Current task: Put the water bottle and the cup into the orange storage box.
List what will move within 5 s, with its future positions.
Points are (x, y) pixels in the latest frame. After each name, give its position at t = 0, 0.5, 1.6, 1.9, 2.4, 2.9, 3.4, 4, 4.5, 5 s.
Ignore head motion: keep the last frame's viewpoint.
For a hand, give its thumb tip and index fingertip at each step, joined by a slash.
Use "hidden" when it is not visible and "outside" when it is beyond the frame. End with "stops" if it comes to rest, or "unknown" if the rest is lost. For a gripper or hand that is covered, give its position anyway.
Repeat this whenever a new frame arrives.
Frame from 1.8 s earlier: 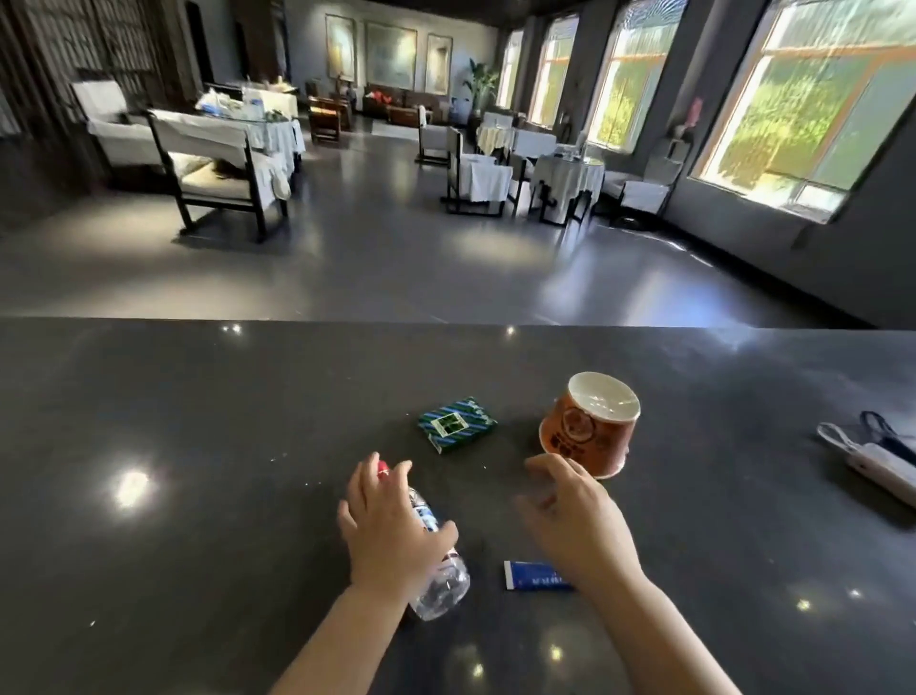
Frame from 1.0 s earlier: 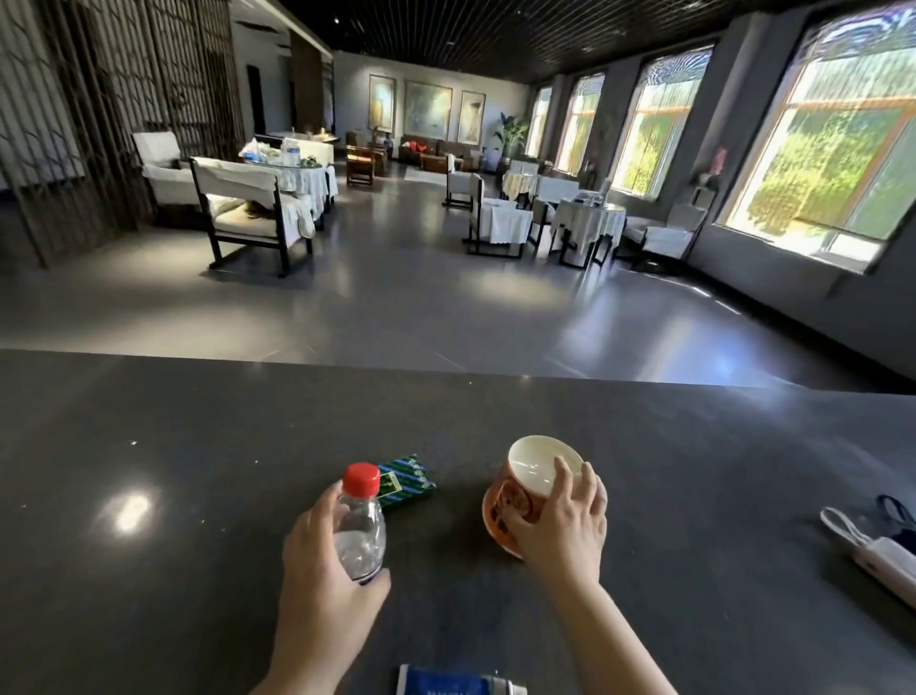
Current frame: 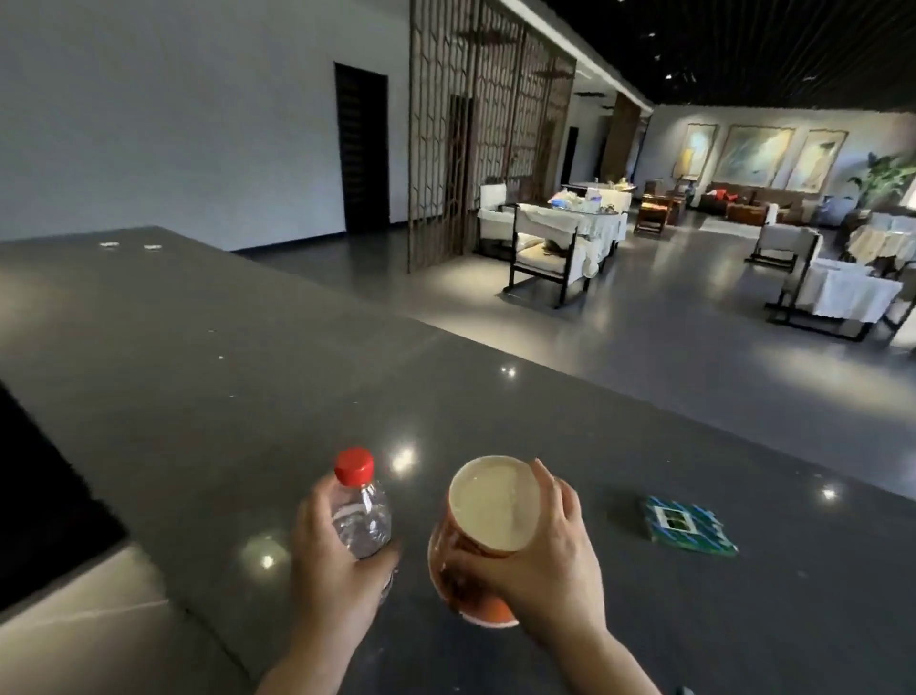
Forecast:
clear water bottle with red cap: (362, 519) outside outside outside outside outside outside outside (18, 548) (12, 559)
orange paper noodle cup: (490, 536) (60, 557) outside outside (9, 440) (38, 488) (38, 488) (38, 488) (103, 537) (115, 548)
left hand: (398, 553)/(365, 484) outside outside outside outside outside outside outside (34, 553)/(19, 535) (26, 564)/(17, 549)
right hand: (448, 553)/(532, 450) outside outside outside outside outside outside (37, 486)/(48, 475) (101, 538)/(124, 518) (102, 559)/(138, 532)

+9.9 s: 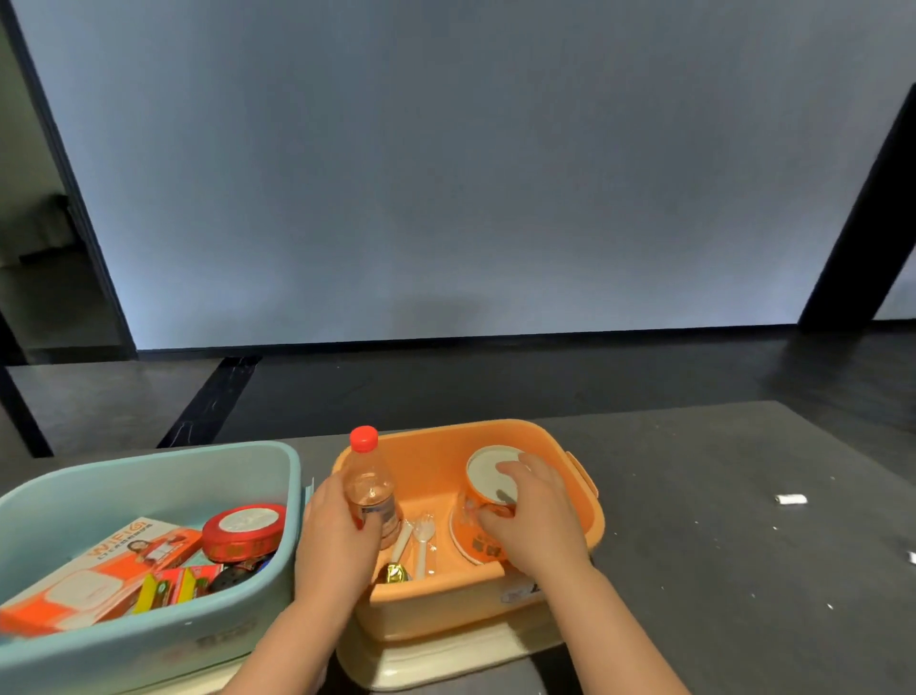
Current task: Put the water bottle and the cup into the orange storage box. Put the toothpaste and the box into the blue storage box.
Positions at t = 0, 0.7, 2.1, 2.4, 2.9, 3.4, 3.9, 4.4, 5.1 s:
left hand: (382, 502)/(360, 465) outside unknown
right hand: (474, 498)/(496, 453) outside unknown

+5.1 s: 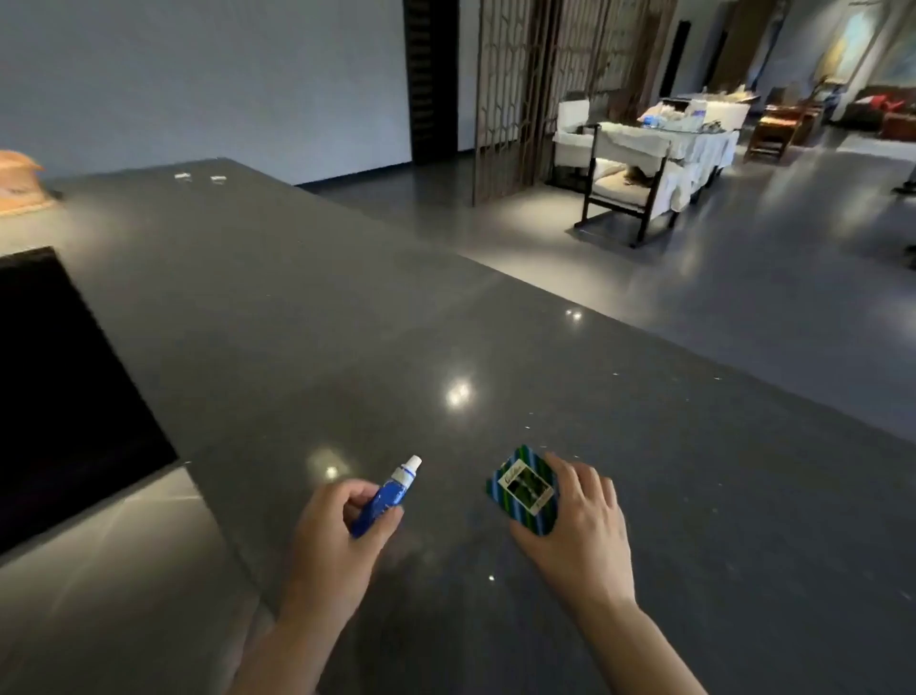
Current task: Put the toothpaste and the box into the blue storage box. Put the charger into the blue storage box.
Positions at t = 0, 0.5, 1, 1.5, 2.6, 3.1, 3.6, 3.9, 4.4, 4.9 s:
blue toothpaste tube: (384, 499) outside outside outside outside outside outside outside outside hidden
green and blue striped box: (525, 489) outside outside outside outside outside outside outside outside hidden
left hand: (397, 519)/(383, 503) outside outside outside outside outside outside outside outside outside/(0, 245)
right hand: (510, 521)/(542, 454) outside outside outside outside outside outside outside outside outside

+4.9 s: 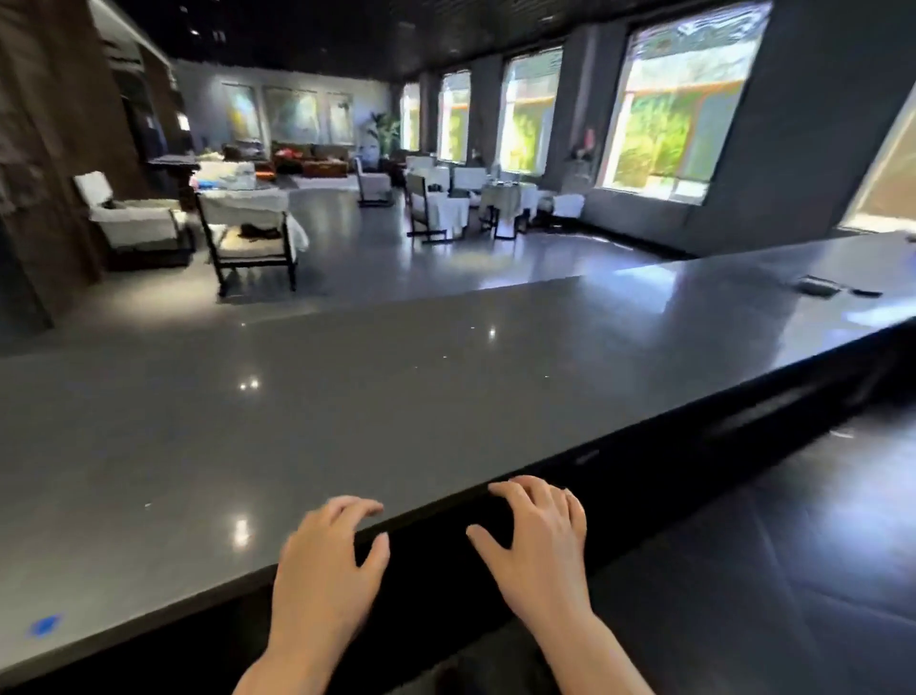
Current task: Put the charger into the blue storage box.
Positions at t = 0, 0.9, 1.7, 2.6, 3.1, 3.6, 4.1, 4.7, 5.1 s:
pink power bank with strap: (816, 289) (816, 289) (816, 289) (816, 289) (816, 289) (792, 284) (788, 289) stops
black power bank with strap: (822, 282) (822, 282) (822, 282) (822, 282) (822, 282) (822, 282) (822, 282) (798, 280) (798, 278)
small black device with glossy screen: (864, 294) (864, 294) (864, 294) (864, 294) (864, 294) (835, 290) (825, 282) (791, 278) (794, 282)
left hand: (388, 528)/(387, 502) (838, 396)/(837, 382) outside (900, 293)/(896, 289) (862, 288)/(857, 283) (815, 284)/(799, 276) (818, 286)/(783, 274) (821, 287)/(781, 275) (805, 290)/(784, 277)
right hand: (469, 514)/(487, 472) (915, 437)/outside outside outside (898, 289)/(895, 284) (847, 286)/(839, 277) (832, 277)/(826, 272) (800, 275)/(794, 269) (809, 283)/(801, 270)

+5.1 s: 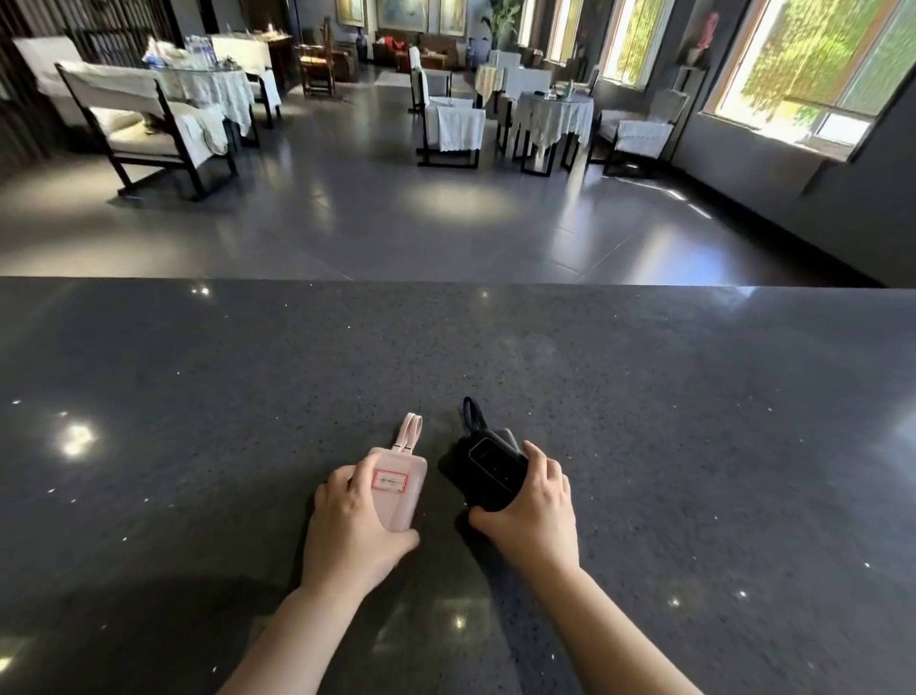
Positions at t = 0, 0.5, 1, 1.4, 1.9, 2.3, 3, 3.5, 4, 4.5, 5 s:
pink power bank with strap: (389, 490) (389, 487) (294, 516) outside hidden hidden hidden hidden hidden hidden hidden
black power bank with strap: (490, 464) (482, 468) (398, 481) outside hidden hidden hidden hidden hidden hidden hidden
small black device with glossy screen: (495, 464) (494, 468) (409, 472) outside hidden hidden hidden hidden hidden hidden hidden
left hand: (411, 535)/(381, 455) (415, 523)/(366, 467) (313, 568)/(250, 505) outside unknown
right hand: (469, 507)/(528, 438) (469, 508)/(516, 455) (400, 538)/(423, 454) outside unknown

